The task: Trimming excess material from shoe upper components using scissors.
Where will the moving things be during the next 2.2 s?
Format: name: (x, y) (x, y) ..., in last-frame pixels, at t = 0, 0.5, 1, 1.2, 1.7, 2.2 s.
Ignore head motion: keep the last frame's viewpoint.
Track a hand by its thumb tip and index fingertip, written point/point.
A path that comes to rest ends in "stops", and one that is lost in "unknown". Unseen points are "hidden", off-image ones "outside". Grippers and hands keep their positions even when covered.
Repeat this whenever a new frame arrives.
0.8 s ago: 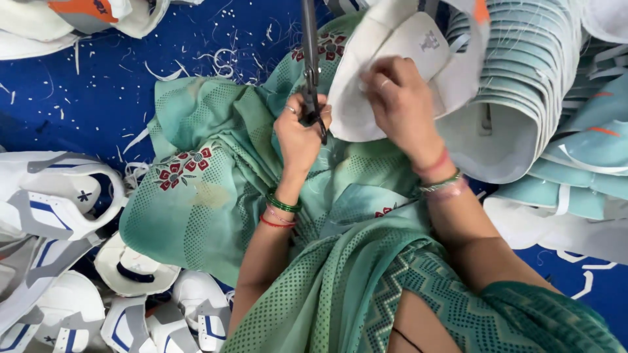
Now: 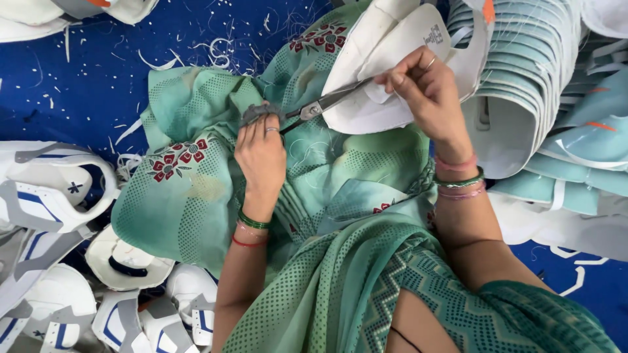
large metal scissors: (310, 111) (308, 122) (312, 123) (318, 122) (312, 129) (312, 127)
left hand: (272, 132)/(272, 114) (274, 150)/(270, 125) (279, 153)/(274, 129) (285, 148)/(281, 123) (282, 161)/(274, 136) (288, 158)/(282, 141)

